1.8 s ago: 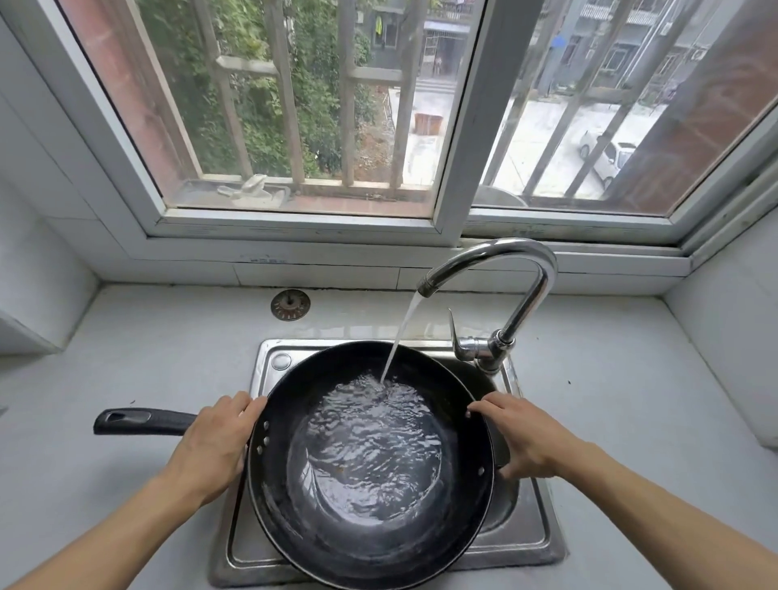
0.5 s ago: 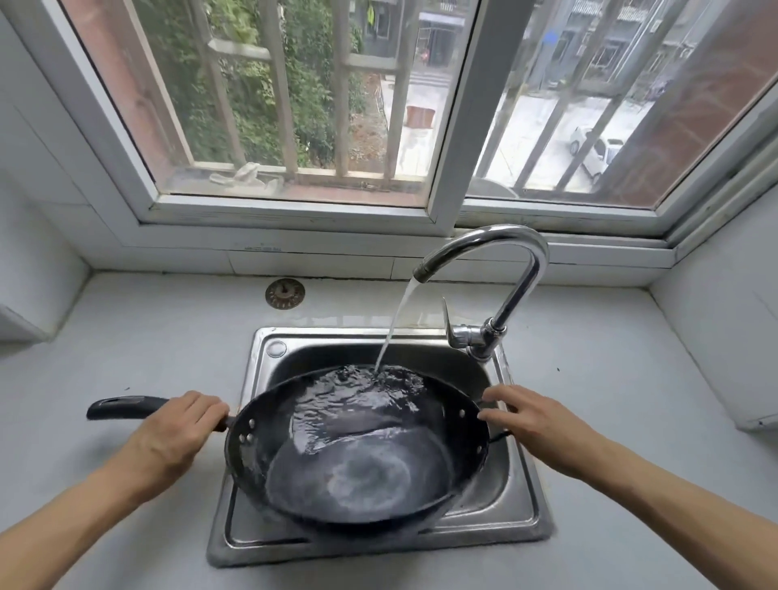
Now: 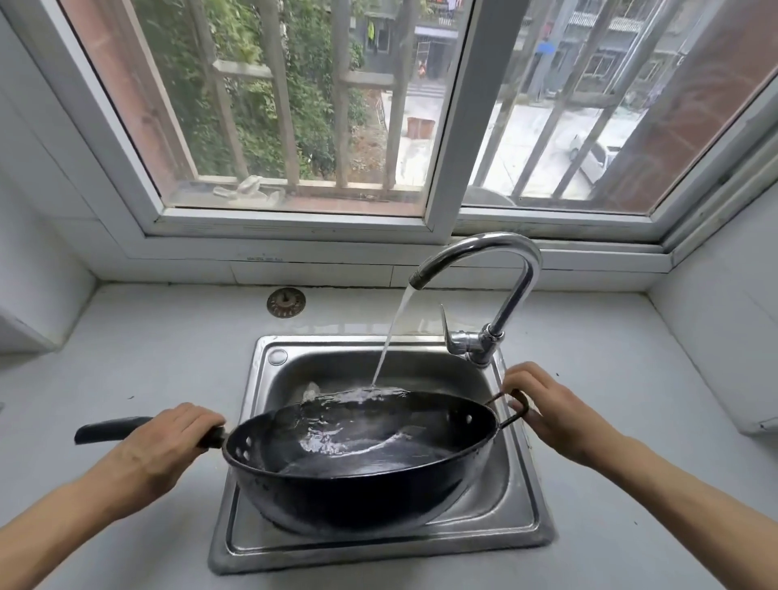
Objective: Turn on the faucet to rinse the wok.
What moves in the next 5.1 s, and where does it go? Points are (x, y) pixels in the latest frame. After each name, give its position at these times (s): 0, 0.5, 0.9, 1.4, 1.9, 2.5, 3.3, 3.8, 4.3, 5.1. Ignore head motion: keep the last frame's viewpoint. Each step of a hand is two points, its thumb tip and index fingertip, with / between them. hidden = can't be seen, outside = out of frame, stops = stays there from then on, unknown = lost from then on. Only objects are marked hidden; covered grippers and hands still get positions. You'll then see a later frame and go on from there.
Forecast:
black wok: (361, 455) (345, 468) (351, 442) (354, 418) (360, 407) (359, 409) (364, 410) (374, 406) (379, 403) (430, 402)
left hand: (205, 444)/(217, 431) (189, 440)/(201, 430) (199, 445)/(214, 437) (202, 434)/(208, 425) (213, 423)/(222, 406) (214, 417)/(224, 401) (218, 418)/(227, 403) (222, 407)/(236, 396) (234, 407)/(242, 396) (297, 371)/(300, 366)
right hand: (512, 402)/(505, 395) (510, 419)/(517, 405) (506, 394)/(518, 381) (503, 384)/(516, 377) (486, 365)/(501, 366) (481, 405)/(483, 362) (503, 429)/(487, 367) (514, 438)/(496, 370) (512, 437)/(502, 367) (553, 469)/(549, 404)

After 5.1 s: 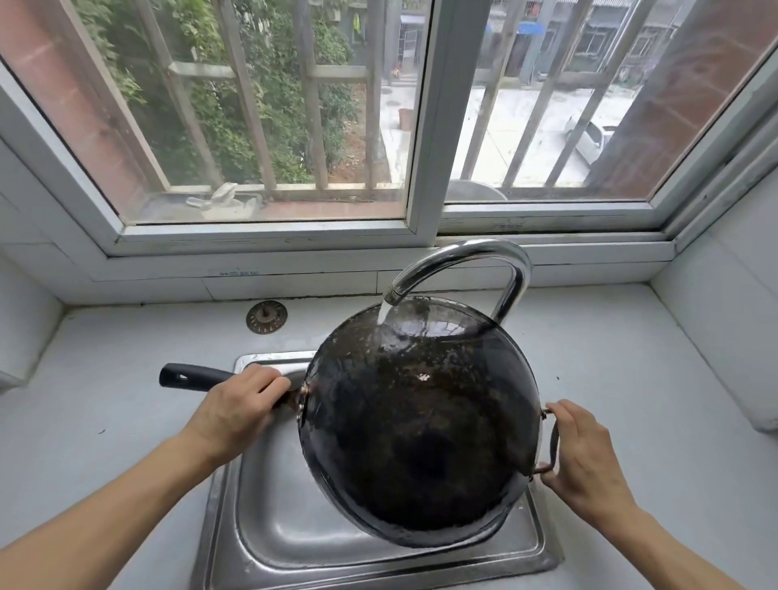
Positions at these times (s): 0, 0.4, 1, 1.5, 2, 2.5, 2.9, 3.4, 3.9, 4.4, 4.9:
black wok: (419, 421) (423, 417) (405, 404) (412, 404) (350, 398) (310, 406) (317, 416) (312, 456) (309, 506) (326, 502) (332, 517)
left hand: (271, 398)/(277, 391) (270, 393)/(281, 388) (253, 379)/(267, 369) (262, 380)/(273, 369) (201, 405)/(209, 398) (155, 438)/(165, 422) (156, 464)/(168, 434) (152, 474)/(145, 475) (147, 466)/(125, 486) (90, 539)/(112, 512) (140, 541)/(140, 525)
right hand: (556, 485)/(550, 414) (556, 484)/(553, 415) (525, 477)/(532, 403) (540, 476)/(541, 404) (495, 436)/(484, 369) (460, 422)/(443, 356) (472, 426)/(452, 366) (498, 409)/(476, 392) (494, 402)/(503, 408) (497, 484)/(511, 461) (510, 467)/(510, 454)

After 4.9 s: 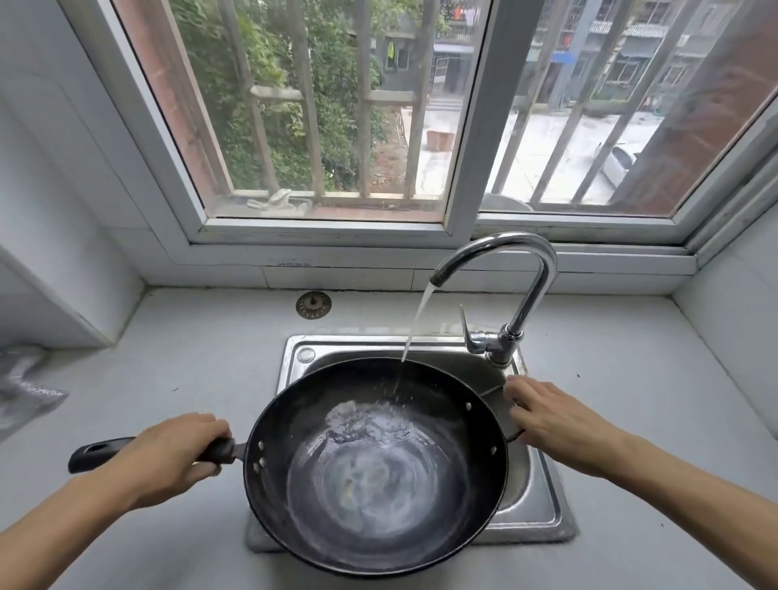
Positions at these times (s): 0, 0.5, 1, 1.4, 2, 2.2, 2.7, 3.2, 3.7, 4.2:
black wok: (376, 465) (383, 456) (381, 439) (384, 403) (397, 387) (400, 400) (404, 404) (408, 371) (421, 365) (452, 362)
left hand: (219, 467)/(219, 455) (238, 442)/(240, 430) (223, 441)/(232, 421) (227, 425)/(233, 400) (242, 404)/(251, 389) (248, 417)/(260, 401) (254, 415)/(266, 403) (265, 396)/(277, 380) (277, 369)/(293, 352) (306, 332)/(329, 321)
right hand: (531, 439)/(532, 426) (519, 448)/(530, 437) (525, 458)/(499, 401) (526, 457)/(505, 378) (529, 435)/(518, 401) (530, 407)/(523, 402) (511, 413)/(524, 406) (511, 404)/(526, 391) (518, 407)/(536, 396) (545, 423)/(568, 418)

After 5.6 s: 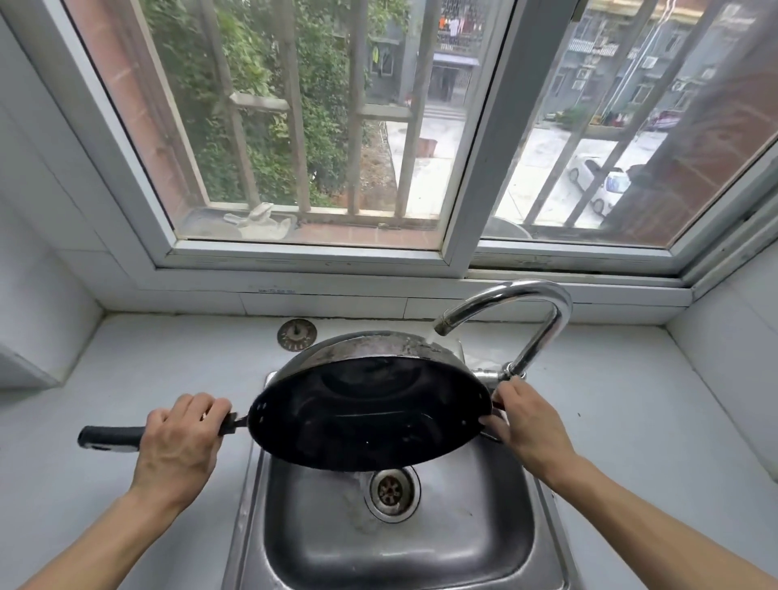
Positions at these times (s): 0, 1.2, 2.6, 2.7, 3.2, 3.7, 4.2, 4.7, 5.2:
black wok: (371, 403) (409, 401) (409, 414) (403, 417) (393, 437) (382, 471) stops
left hand: (212, 431)/(216, 422) (254, 416)/(263, 405) (246, 416)/(263, 399) (240, 422)/(256, 404) (234, 443)/(243, 415) (220, 475)/(234, 444) (218, 487)/(230, 458) (223, 500)/(234, 474) (218, 518)/(235, 480)
right hand: (484, 422)/(503, 411) (523, 430)/(540, 418) (521, 440)/(536, 432) (518, 439)/(530, 430) (514, 419)/(518, 406) (494, 427)/(499, 418) (481, 434)/(486, 423) (464, 409)/(473, 387) (443, 366)/(455, 347)

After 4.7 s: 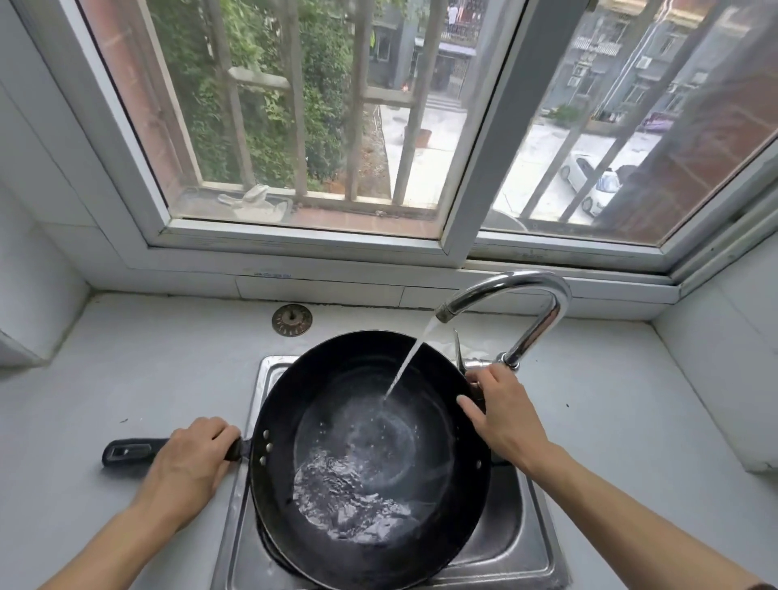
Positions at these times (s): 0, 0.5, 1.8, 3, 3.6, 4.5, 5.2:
black wok: (371, 460) (373, 459) (370, 460) (370, 389) (372, 384) (372, 393) (368, 463)
left hand: (217, 482)/(229, 456) (212, 500)/(230, 462) (231, 455)/(252, 424) (223, 412)/(255, 374) (224, 402)/(249, 370) (219, 417)/(243, 383) (194, 444)/(213, 422)
right hand: (460, 397)/(468, 375) (440, 354)/(451, 336) (498, 465)/(464, 381) (481, 424)/(480, 363) (475, 419)/(488, 366) (480, 424)/(492, 366) (500, 475)/(481, 416)

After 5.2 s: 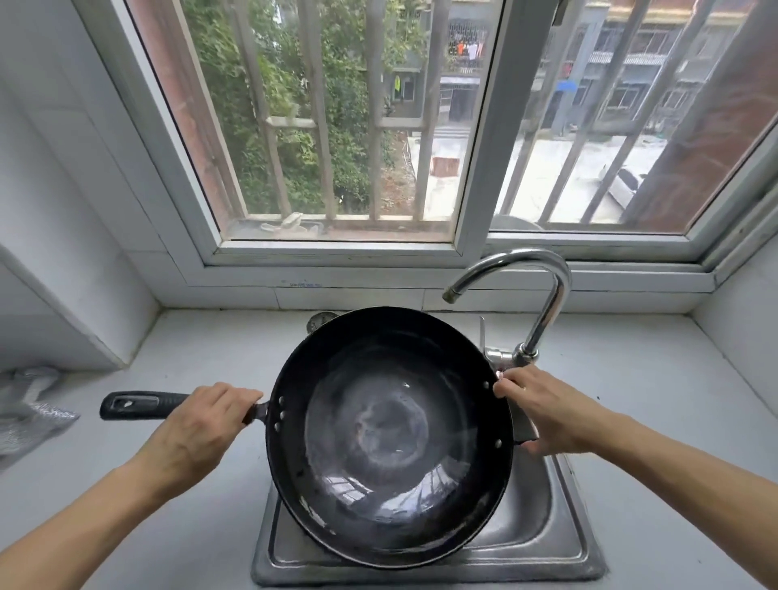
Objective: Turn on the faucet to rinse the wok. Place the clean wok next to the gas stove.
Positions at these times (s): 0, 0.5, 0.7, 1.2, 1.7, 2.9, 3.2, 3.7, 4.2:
black wok: (389, 437) (447, 472) (482, 502) outside outside outside outside outside outside
left hand: (240, 416)/(255, 399) (287, 473)/(282, 461) (299, 503)/(309, 482) (444, 555)/(452, 522) outside outside outside outside outside
right hand: (518, 452)/(497, 397) (601, 465)/(575, 416) (661, 506)/(624, 445) outside unknown

